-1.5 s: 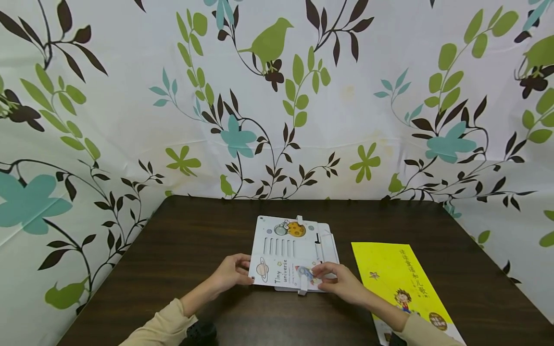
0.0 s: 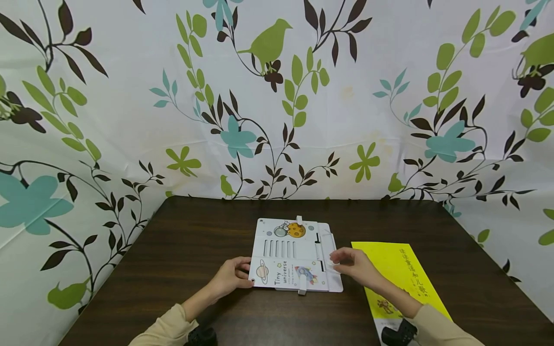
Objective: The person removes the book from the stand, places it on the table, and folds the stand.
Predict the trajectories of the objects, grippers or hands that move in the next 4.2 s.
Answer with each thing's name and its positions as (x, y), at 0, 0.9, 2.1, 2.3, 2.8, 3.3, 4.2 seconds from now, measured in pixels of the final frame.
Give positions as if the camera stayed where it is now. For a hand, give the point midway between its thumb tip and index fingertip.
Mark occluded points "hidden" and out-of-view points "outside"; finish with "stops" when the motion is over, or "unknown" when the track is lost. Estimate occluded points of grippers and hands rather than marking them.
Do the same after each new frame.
right hand: (331, 266) (331, 270) (329, 272) (328, 272) (327, 273) (315, 270) (302, 288)

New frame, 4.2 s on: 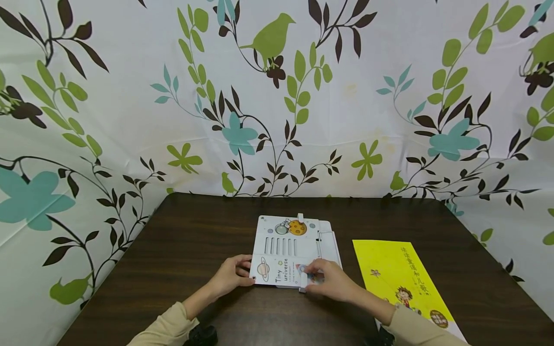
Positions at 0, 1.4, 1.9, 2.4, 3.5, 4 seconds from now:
right hand: (303, 286) (303, 260) (304, 231) (303, 223) stops

